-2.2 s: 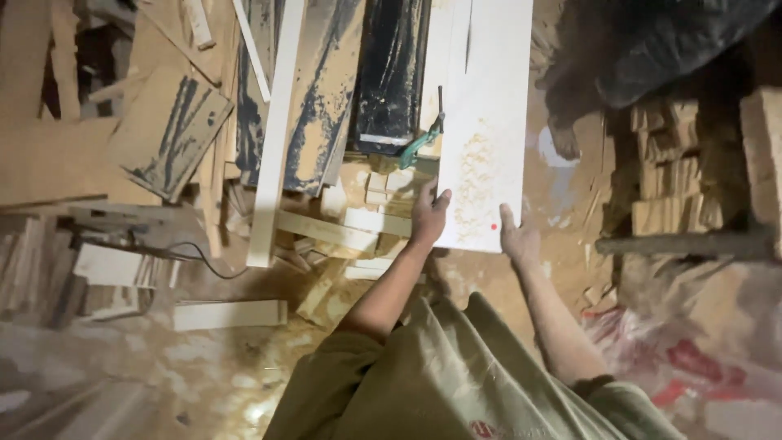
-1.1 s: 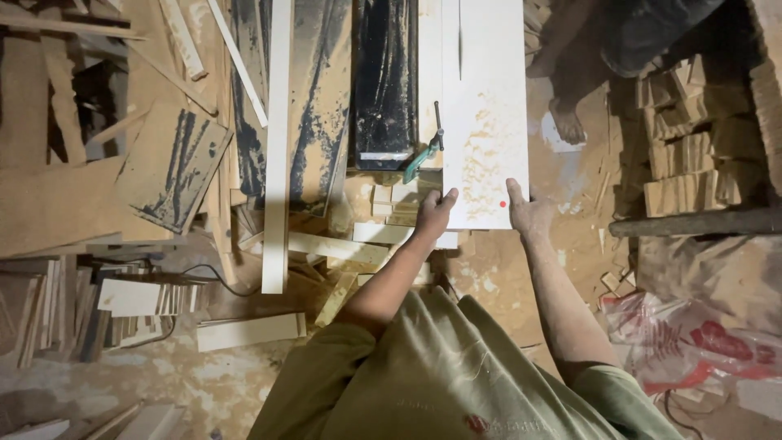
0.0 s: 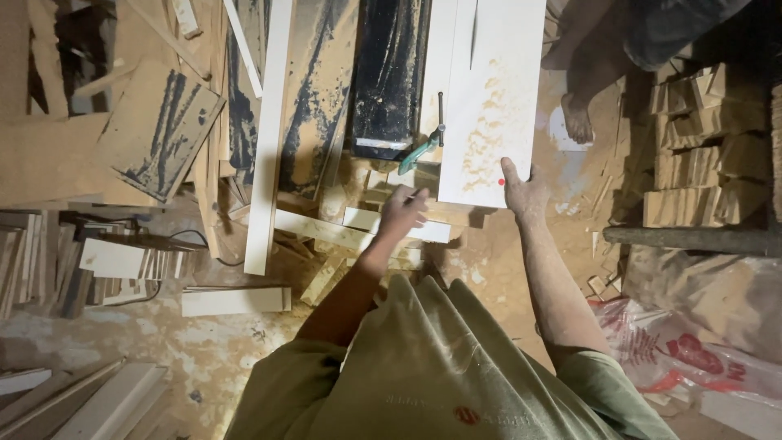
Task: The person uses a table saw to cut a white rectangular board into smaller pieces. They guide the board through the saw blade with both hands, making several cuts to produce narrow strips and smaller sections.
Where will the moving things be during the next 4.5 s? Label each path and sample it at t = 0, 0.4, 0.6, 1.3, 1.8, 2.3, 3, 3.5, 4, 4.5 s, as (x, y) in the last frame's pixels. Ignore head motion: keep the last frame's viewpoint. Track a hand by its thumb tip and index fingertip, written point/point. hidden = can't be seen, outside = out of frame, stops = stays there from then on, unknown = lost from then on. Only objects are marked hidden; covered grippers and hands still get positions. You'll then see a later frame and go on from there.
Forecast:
white rectangular board: (491, 92) (492, 88) (493, 84) (491, 81) (491, 85) (491, 77) (491, 76) (492, 70) (493, 68) (493, 62)
left hand: (426, 190)/(420, 196) (363, 137)/(359, 142) (369, 121)/(359, 112) (381, 111)/(358, 98) stops
right hand: (502, 157)/(517, 167) (502, 156)/(517, 168) (500, 153)/(516, 164) (501, 140)/(518, 149) (501, 142)/(517, 151) (503, 118)/(519, 122) (501, 115)/(522, 116) (504, 111)/(518, 124) (506, 94)/(518, 111) (508, 86)/(519, 101)

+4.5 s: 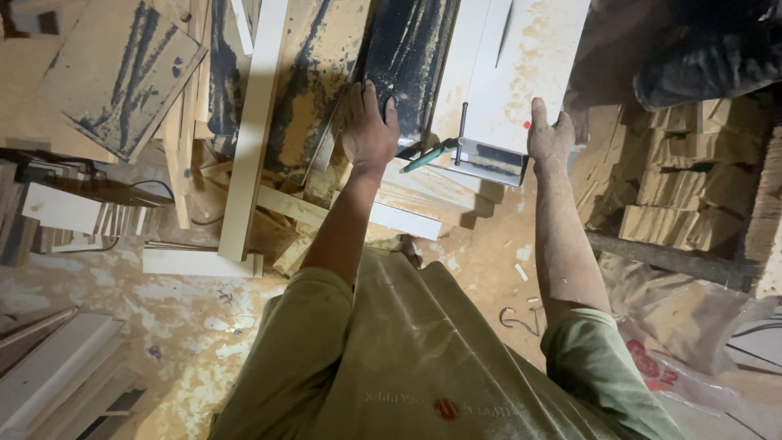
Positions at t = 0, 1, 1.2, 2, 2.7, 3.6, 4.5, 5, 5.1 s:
white rectangular board: (527, 66) (529, 49) (532, 41) (548, 7) (536, 136) (469, 274) (478, 228) (483, 209) (483, 203)
left hand: (391, 101)/(370, 83) (389, 99)/(366, 81) (389, 99)/(366, 81) (387, 99)/(365, 83) (382, 107)/(360, 88) (470, 258)/(439, 237) (463, 208)/(446, 202) (465, 213)/(449, 209) (464, 214)/(446, 209)
right hand: (539, 98)/(544, 113) (544, 71)/(553, 84) (547, 61)/(572, 80) (554, 23)/(580, 44) (511, 221)/(527, 219) (461, 386)/(467, 372) (467, 343)/(480, 329) (470, 323)/(484, 311) (471, 319)/(485, 307)

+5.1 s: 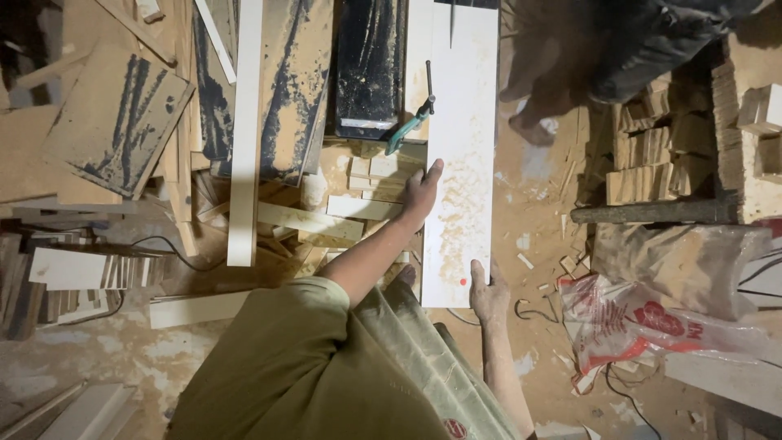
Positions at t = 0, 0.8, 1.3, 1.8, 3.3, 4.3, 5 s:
white rectangular board: (461, 152) (462, 117) (462, 104) (461, 92) (464, 59) (465, 43) (464, 23)
left hand: (445, 160)/(430, 170) (444, 150)/(427, 162) (444, 149)/(432, 162) (444, 162)/(433, 176) (456, 130)/(440, 148) (359, 102)/(356, 101) (381, 82)/(367, 71)
right hand: (474, 262)/(485, 252) (475, 226)/(482, 222) (475, 207)/(483, 204) (479, 188)/(480, 195) (478, 161)/(495, 145) (480, 114)/(496, 109) (477, 82)/(492, 75)

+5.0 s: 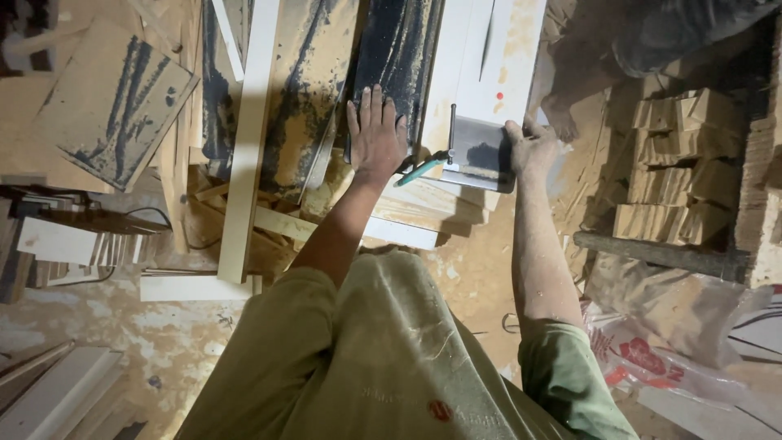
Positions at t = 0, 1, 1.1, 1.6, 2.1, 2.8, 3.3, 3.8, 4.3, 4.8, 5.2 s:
white rectangular board: (503, 55) (514, 32) (517, 25) (536, 21) (501, 209) (456, 279) (459, 255) (461, 232) (465, 214) (471, 189) (473, 178)
left hand: (404, 116)/(390, 99) (402, 114)/(386, 99) (402, 114)/(386, 97) (402, 119)/(385, 102) (388, 198)/(370, 175) (458, 263)/(444, 254) (463, 237)/(445, 228) (460, 213)/(439, 208) (453, 223)/(435, 217) (453, 210)/(434, 207) (456, 204)/(441, 202)
right hand: (507, 121)/(525, 115) (516, 79)/(533, 73) (520, 75)/(537, 69) (534, 121)/(547, 105) (486, 362)/(499, 334) (447, 404)/(457, 381) (451, 371)/(463, 357) (450, 348)/(466, 335) (455, 329)/(468, 313) (464, 302)/(472, 292) (467, 286)/(475, 275)

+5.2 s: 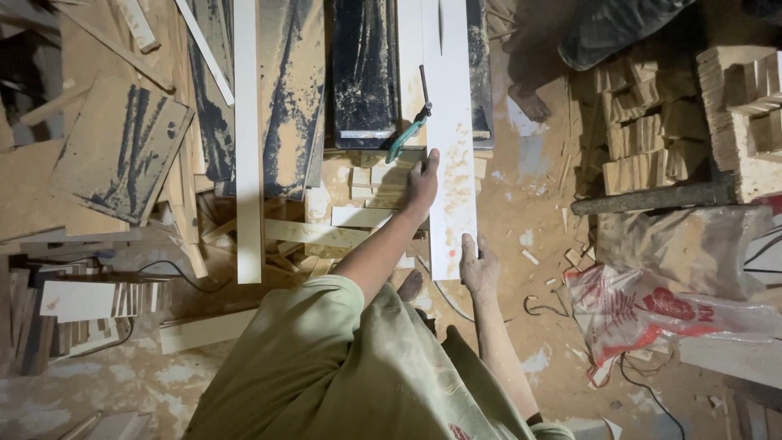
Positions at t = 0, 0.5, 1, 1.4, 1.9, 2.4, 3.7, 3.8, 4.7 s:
white rectangular board: (451, 131) (451, 120) (450, 109) (450, 98) (448, 88) (446, 75) (443, 62) (442, 62) (438, 36)
left hand: (439, 148)/(428, 161) (441, 151)/(428, 163) (442, 147)/(429, 161) (441, 145)/(426, 160) (439, 151)/(425, 164) (450, 161)/(425, 174) (407, 162)/(401, 167) (391, 162)/(389, 166) (373, 91)/(356, 83)
right hand: (470, 235)/(475, 227) (469, 217)/(476, 209) (467, 197)/(474, 190) (466, 180)/(472, 175) (466, 165)/(475, 161) (463, 145)/(476, 137) (458, 130)/(470, 126) (458, 126)/(470, 122) (452, 87)/(466, 85)

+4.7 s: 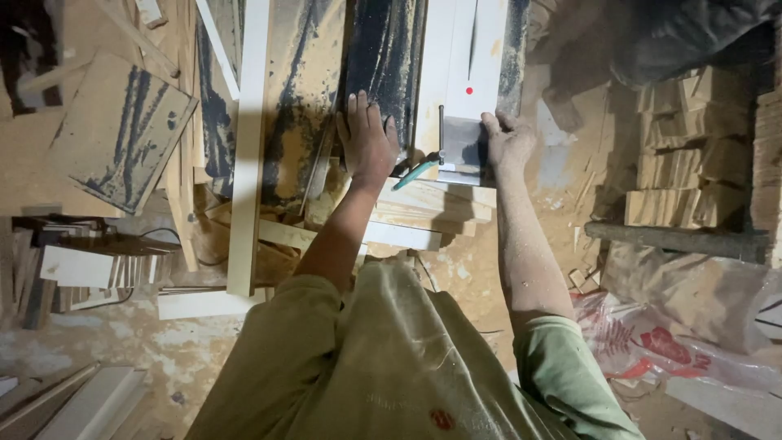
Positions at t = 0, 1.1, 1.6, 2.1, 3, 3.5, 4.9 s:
white rectangular board: (475, 54) (510, 0) (524, 58) (485, 262) (449, 264) (452, 242) (456, 189)
left hand: (392, 118)/(374, 106) (388, 113)/(370, 99) (381, 126)/(369, 109) (477, 297)/(456, 271) (456, 270)/(439, 260) (460, 246)/(443, 239) (460, 226)/(435, 221)
right hand: (483, 113)/(498, 112) (516, 64)/(532, 62) (527, 174)/(523, 181) (450, 417)/(461, 411) (436, 379)/(453, 361) (438, 359)/(452, 341) (443, 300)/(457, 286)

